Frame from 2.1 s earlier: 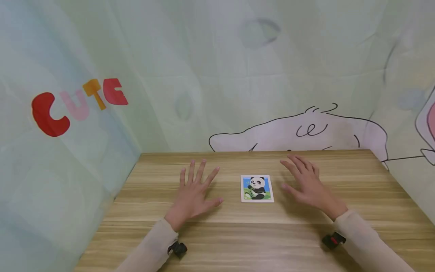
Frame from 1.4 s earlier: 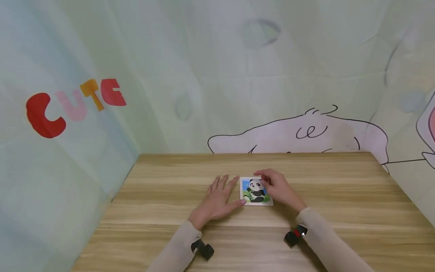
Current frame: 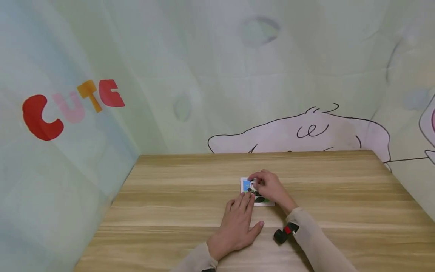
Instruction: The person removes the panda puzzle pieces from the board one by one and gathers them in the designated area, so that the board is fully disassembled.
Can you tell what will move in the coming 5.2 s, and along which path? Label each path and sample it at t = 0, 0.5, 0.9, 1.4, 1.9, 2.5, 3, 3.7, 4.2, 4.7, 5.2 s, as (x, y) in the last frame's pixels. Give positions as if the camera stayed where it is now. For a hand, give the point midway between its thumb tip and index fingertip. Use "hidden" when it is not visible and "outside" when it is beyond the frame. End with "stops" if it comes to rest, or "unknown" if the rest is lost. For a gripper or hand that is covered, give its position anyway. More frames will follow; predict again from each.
blue sky corner puzzle piece: (247, 184) (247, 184) (247, 184) (247, 184) (246, 185) (245, 182) (256, 174) (283, 180) stops
right hand: (243, 181) (243, 182) (244, 183) (242, 185) (241, 184) (241, 180) (251, 171) (274, 175) (266, 172) (249, 180) (249, 180)

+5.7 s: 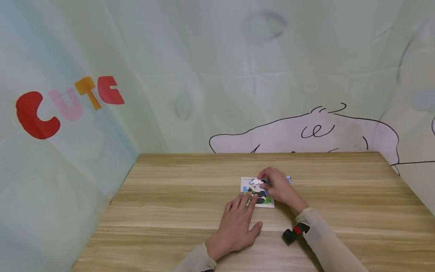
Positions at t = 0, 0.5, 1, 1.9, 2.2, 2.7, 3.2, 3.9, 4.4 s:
white panda head puzzle piece: (256, 182) (257, 183) (283, 174) (305, 180) stops
right hand: (252, 181) (249, 180) (275, 171) (296, 176) (285, 172) (258, 185) (258, 185) (258, 186) (256, 183)

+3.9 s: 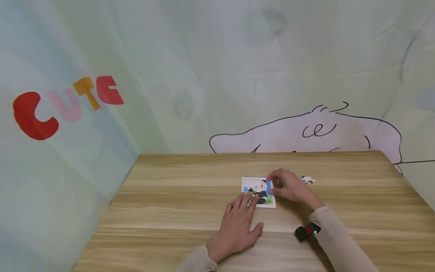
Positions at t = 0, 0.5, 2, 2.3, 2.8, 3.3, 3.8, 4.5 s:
blue corner puzzle piece with panda ear: (266, 184) (266, 184) (281, 175) (305, 173) (327, 180) stops
right hand: (259, 186) (256, 183) (273, 169) (294, 167) (316, 174) (314, 173) (277, 171) (245, 188)

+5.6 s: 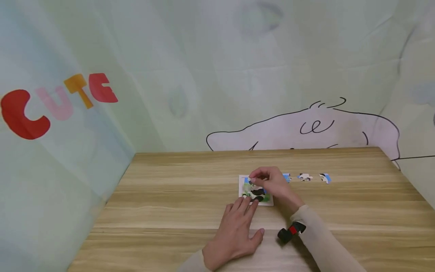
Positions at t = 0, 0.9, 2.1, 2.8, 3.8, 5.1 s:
blue and green bamboo puzzle piece: (249, 181) (292, 193) hidden (294, 193) stops
black and white panda torso puzzle piece: (256, 190) (256, 190) (256, 190) (256, 187) (267, 180) (312, 193)
right hand: (243, 178) (284, 187) (250, 185) (248, 183) (259, 175) (298, 183)

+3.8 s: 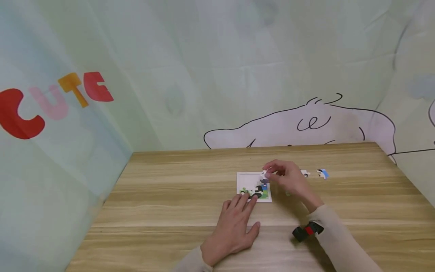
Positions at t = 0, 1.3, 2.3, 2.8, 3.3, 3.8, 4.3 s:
black and white panda torso puzzle piece: (264, 178) (309, 189) stops
blue edge puzzle piece with panda arm: (262, 187) (262, 187) (263, 187) (262, 187) (263, 180) (313, 180) (329, 187)
right hand: (257, 172) (295, 180) (255, 187) (256, 182) (259, 177) (305, 175) (321, 183)

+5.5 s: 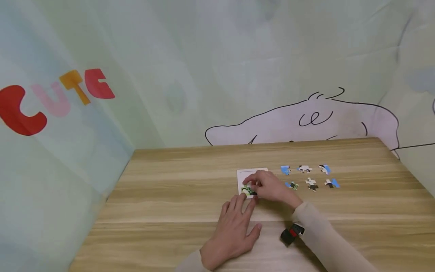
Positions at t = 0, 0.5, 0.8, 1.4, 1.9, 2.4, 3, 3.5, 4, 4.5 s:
light green corner puzzle piece: (245, 190) (246, 191) (247, 187) (297, 202) (296, 201) hidden hidden hidden (297, 201) (297, 201)
black and green panda foot puzzle piece: (254, 192) (254, 192) (254, 192) (254, 192) (254, 192) (254, 192) (256, 191) (256, 190) (290, 182) (319, 203)
right hand: (240, 185) (239, 185) (239, 180) (285, 195) (283, 194) (250, 185) (252, 189) (250, 186) (281, 176) (309, 197)

